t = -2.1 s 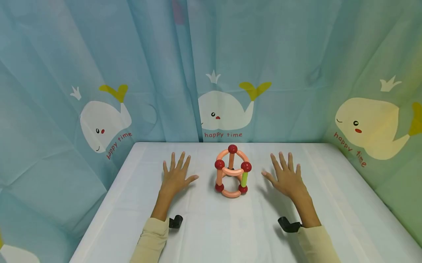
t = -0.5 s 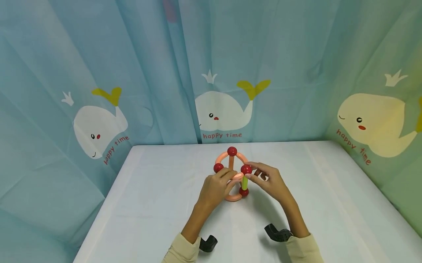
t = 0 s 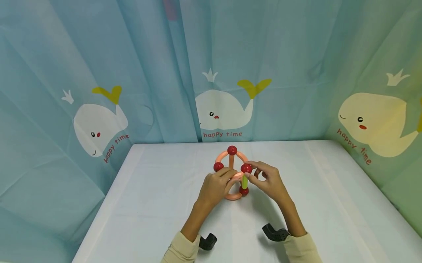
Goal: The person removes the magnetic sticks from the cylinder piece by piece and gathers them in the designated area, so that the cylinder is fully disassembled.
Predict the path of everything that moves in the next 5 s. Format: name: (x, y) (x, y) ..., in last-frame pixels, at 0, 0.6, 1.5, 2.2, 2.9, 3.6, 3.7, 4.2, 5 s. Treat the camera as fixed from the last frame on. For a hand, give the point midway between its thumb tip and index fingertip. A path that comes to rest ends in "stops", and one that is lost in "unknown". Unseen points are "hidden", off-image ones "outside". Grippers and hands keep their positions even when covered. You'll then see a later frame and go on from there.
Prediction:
curved peach magnetic stick: (235, 175) (235, 176) (234, 179) (224, 181) (224, 180) (226, 180) (228, 181) (237, 183) (242, 184)
curved peach magnetic stick: (221, 156) (221, 156) (221, 156) (221, 156) (221, 156) (220, 156) (220, 157) (218, 161) (217, 165)
red magnetic ball: (218, 167) (218, 167) (218, 167) (218, 167) (219, 167) (220, 168) (220, 169) (228, 174) (231, 176)
straight peach magnetic stick: (219, 180) (219, 180) (219, 180) (219, 180) (219, 180) (220, 181) (221, 182) (229, 187) (233, 189)
left hand: (246, 178) (246, 179) (245, 181) (232, 171) (226, 164) (227, 167) (228, 169) (236, 175) (239, 178)
right hand: (254, 170) (253, 171) (254, 170) (255, 169) (251, 187) (249, 189) (249, 187) (250, 180) (260, 178)

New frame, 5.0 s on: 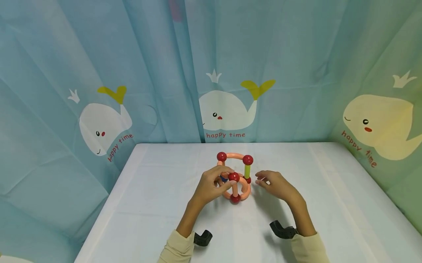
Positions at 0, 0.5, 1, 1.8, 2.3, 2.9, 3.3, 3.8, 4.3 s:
curved peach magnetic stick: (245, 185) (245, 183) (246, 182) (247, 181) (246, 181) (258, 181) (273, 184) stops
right hand: (263, 179) (246, 183) (248, 182) (249, 183) (251, 182) (258, 179) (274, 176) (278, 181) (279, 180)

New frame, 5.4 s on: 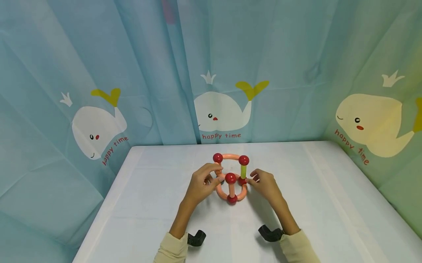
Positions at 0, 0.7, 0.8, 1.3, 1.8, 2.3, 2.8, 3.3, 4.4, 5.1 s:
curved peach magnetic stick: (220, 174) (219, 176) (219, 176) (220, 181) (220, 181) (219, 181) (219, 183) (219, 183) hidden hidden
left hand: (231, 174) (230, 177) (230, 178) (234, 183) (233, 184) (234, 183) (233, 184) (234, 185) (238, 190) (245, 186)
right hand: (257, 179) (250, 182) (249, 181) (246, 179) (248, 172) (237, 181) (240, 178) stops

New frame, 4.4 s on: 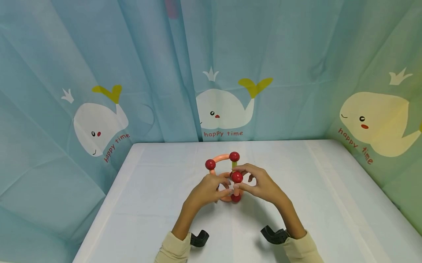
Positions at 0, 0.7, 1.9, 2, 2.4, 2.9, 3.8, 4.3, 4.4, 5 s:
red magnetic ball: (237, 177) (236, 177) (238, 174) (238, 174) (245, 170) (249, 164) (246, 144) stops
left hand: (240, 188) (247, 185) (247, 188) (247, 188) (248, 188) (247, 191) (246, 200) stops
right hand: (242, 179) (243, 180) (244, 176) (243, 176) (251, 171) (255, 164) (253, 145) stops

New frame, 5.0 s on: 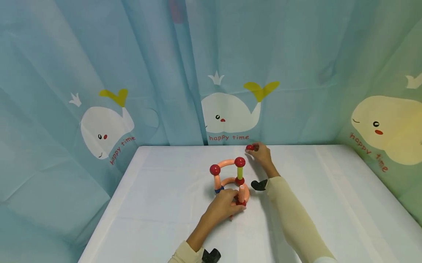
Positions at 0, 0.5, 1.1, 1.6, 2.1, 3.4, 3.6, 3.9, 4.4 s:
straight peach magnetic stick: (242, 194) (242, 194) (242, 194) (244, 194) (250, 193) (251, 190) (252, 190) (258, 188) (287, 177)
right hand: (259, 148) (270, 139) (256, 177) (250, 193) (254, 196) (255, 197) (256, 197) (262, 194) (293, 179)

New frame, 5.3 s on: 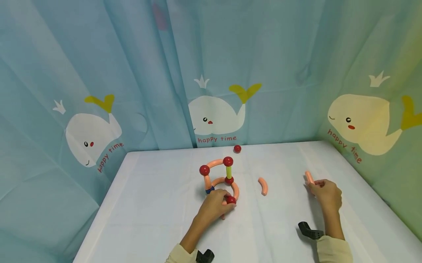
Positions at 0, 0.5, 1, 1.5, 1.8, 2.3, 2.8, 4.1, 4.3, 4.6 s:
curved peach magnetic stick: hidden hidden hidden hidden hidden hidden (207, 181) (211, 185) (213, 187) (219, 192)
left hand: (242, 202) (242, 202) (241, 202) (242, 202) (242, 201) (239, 184) (208, 165) (215, 174) (217, 177) (222, 184)
right hand: (321, 184) (320, 184) (320, 184) (320, 184) (320, 175) (264, 172) (239, 190) (242, 188) (242, 186) (242, 184)

